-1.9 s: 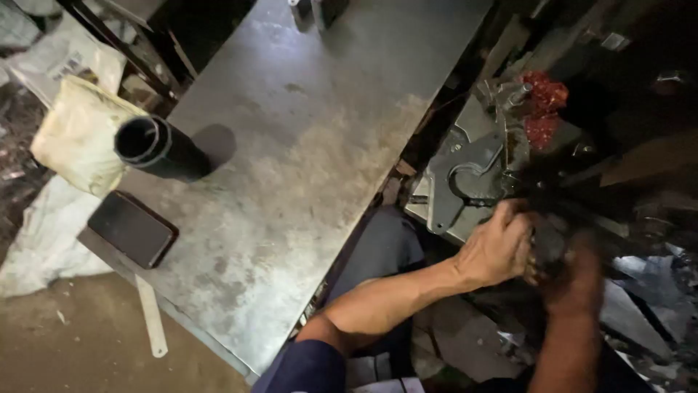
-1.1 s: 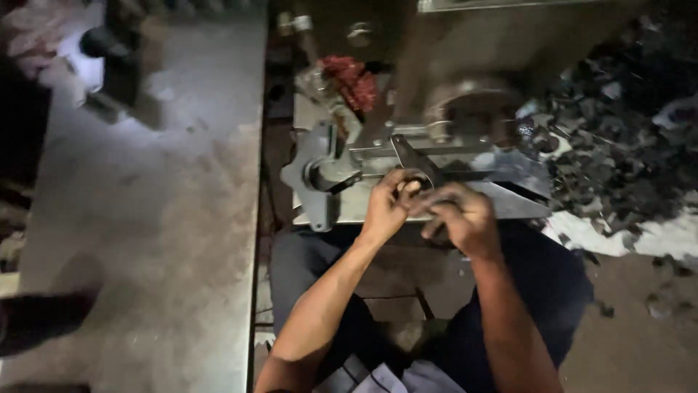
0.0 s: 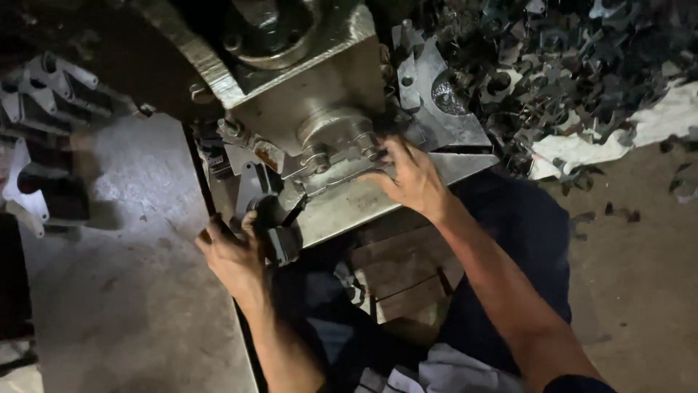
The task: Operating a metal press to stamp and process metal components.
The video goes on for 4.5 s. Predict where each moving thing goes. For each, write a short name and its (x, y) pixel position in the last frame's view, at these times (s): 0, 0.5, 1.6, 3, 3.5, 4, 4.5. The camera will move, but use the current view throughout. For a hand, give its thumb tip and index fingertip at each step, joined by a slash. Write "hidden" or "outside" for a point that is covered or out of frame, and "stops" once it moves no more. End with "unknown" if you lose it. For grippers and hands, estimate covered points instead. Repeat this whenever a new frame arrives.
dark grey notched metal plate: (377, 158) (400, 152) hidden hidden hidden hidden hidden
dark grey notched metal plate: (246, 202) (238, 191) (320, 175) (341, 183) (350, 192) (354, 186) (354, 187)
left hand: (251, 212)/(216, 215) (235, 201)/(215, 209) (318, 191)/(311, 185) (315, 197)/(315, 194) (346, 211)/(346, 187) (346, 208)/(345, 199) (344, 209)/(343, 203)
right hand: (363, 177)/(378, 142) (419, 143)/(427, 135) (330, 182)/(330, 199) (370, 165)/(349, 157) (350, 204)/(339, 202) (355, 196)/(347, 190) (356, 195)/(347, 189)

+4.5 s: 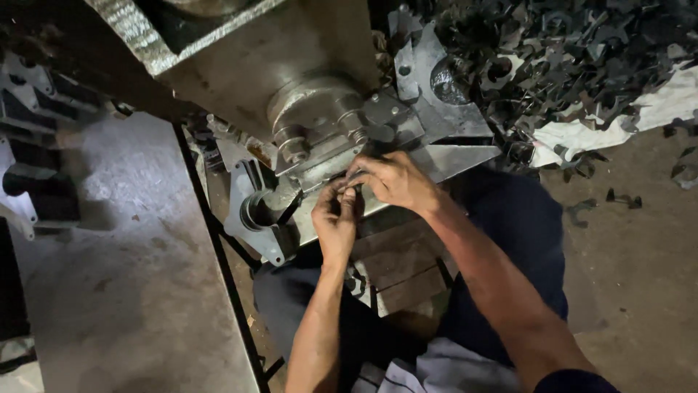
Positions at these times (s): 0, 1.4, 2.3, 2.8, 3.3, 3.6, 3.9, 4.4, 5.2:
dark grey notched metal plate: (360, 166) (448, 124) hidden hidden hidden hidden hidden hidden hidden
dark grey notched metal plate: (237, 216) (237, 216) (225, 191) (328, 178) (323, 159) (318, 155) (320, 157) (309, 155) (308, 153)
left hand: (350, 190)/(349, 184) (236, 197)/(218, 211) (234, 198)/(211, 213) (321, 170)/(317, 175) (315, 170)/(317, 169) (315, 170)/(317, 166) (320, 171)/(319, 166) (311, 172)/(312, 167) (309, 170)/(315, 168)
right hand: (361, 175)/(352, 169) (443, 106)/(442, 105) (347, 193)/(347, 195) (344, 188)/(338, 205) (341, 169)/(343, 180) (339, 165)/(341, 177) (337, 164)/(337, 173) (331, 164)/(332, 176) (329, 163)/(328, 175)

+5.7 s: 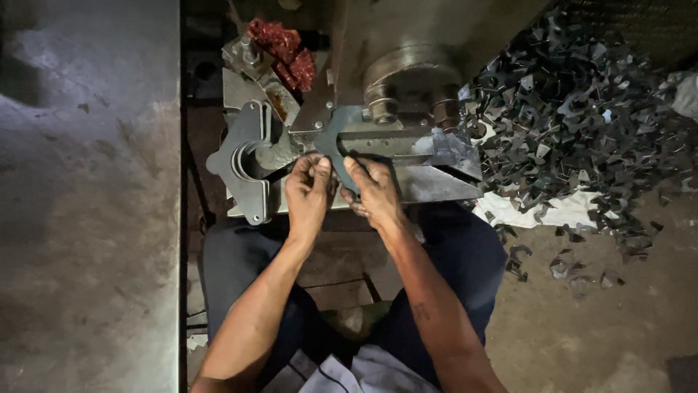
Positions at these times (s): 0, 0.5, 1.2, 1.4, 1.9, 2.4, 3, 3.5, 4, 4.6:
dark grey notched metal plate: (329, 145) (326, 143) (328, 157) (325, 159) (324, 153) (340, 187) (342, 179) (320, 182) (356, 178) (357, 179)
left hand: (325, 161)/(330, 164) (325, 161)/(328, 165) (321, 166)/(329, 182) (315, 168)/(325, 182) (316, 169)/(325, 177) (326, 186)/(319, 170) (327, 170)/(324, 171) (321, 187)/(320, 177) (346, 193)/(346, 182) (342, 194)/(345, 189)
right hand: (347, 161)/(341, 172) (347, 157)/(341, 167) (346, 166)/(340, 179) (344, 166)/(337, 179) (343, 166)/(337, 179) (389, 152)/(352, 174) (397, 165)/(374, 152) (382, 219)/(375, 223) (379, 182)/(366, 172) (370, 179)/(364, 172)

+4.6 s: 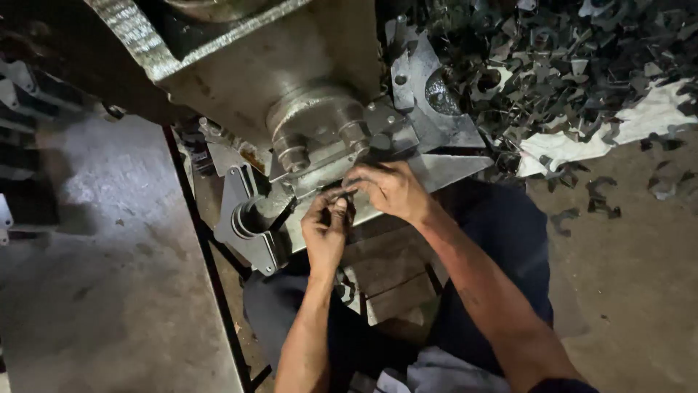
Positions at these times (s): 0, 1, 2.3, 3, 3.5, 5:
dark grey notched metal plate: (351, 182) (385, 144) hidden hidden hidden hidden
dark grey notched metal plate: (228, 225) (228, 225) (280, 199) (278, 186) (281, 186) (304, 200)
left hand: (344, 199)/(347, 194) (291, 217)/(280, 203) (299, 187)/(298, 196) (302, 188)/(310, 186) (299, 187)/(302, 190) (312, 207)/(315, 199)
right hand: (362, 180)/(351, 176) (385, 153)/(390, 146) (326, 202)/(336, 222) (321, 179)/(328, 182) (324, 178)/(330, 188) (325, 184)/(313, 181)

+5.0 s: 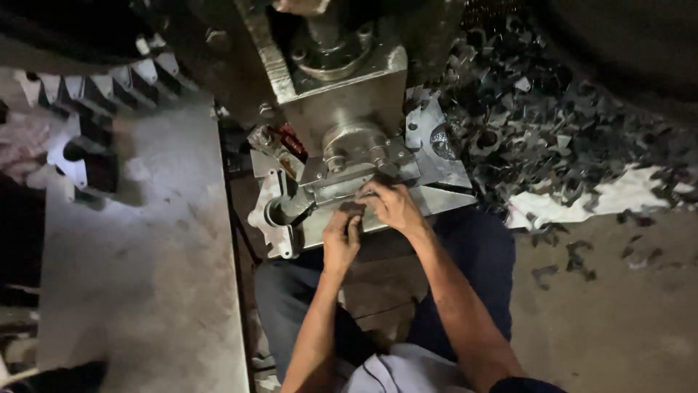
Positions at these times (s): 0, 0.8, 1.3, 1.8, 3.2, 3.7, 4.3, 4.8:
dark grey notched metal plate: (358, 202) (369, 203) (389, 172) (434, 190) hidden hidden hidden hidden
pale rust-spotted notched metal plate: (262, 215) (262, 215) (262, 215) (259, 200) (251, 224) (261, 220) (325, 240) (337, 234)
left hand: (354, 217)/(358, 210) (362, 219)/(364, 216) (269, 210)/(241, 207) (259, 202)/(244, 218) (251, 229)/(233, 234) (253, 229)/(240, 232) (315, 236)/(309, 243) (342, 247)/(327, 248)
right hand: (370, 196)/(361, 193) (374, 198)/(367, 183) (388, 181)/(393, 173) (452, 173)/(444, 176) (357, 282)/(358, 280) (367, 284)/(365, 279) (366, 264)/(357, 257) (355, 252)/(352, 259)

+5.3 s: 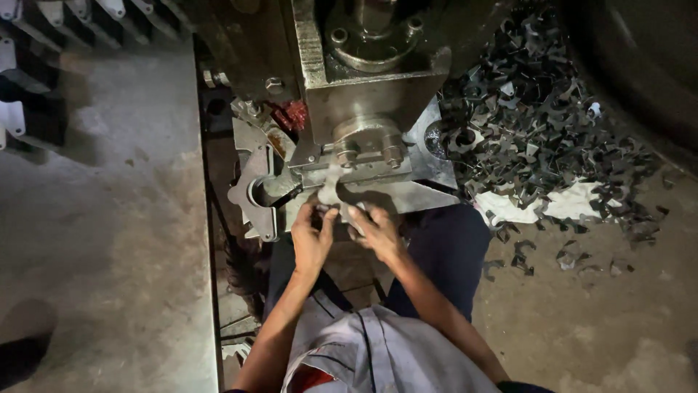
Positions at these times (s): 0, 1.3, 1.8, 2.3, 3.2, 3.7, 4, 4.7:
pale rust-spotted notched metal plate: (332, 193) (328, 201) hidden hidden (342, 213) (345, 216) (342, 215) (366, 180)
left hand: (335, 210)/(322, 199) (332, 217)/(332, 212) unknown
right hand: (352, 211)/(347, 213) (328, 189)/(324, 198) (311, 201)/(312, 213) (336, 204)/(330, 211) (344, 221)/(339, 208) (341, 218)/(338, 211) (344, 216)/(335, 207) (366, 195)/(369, 179)

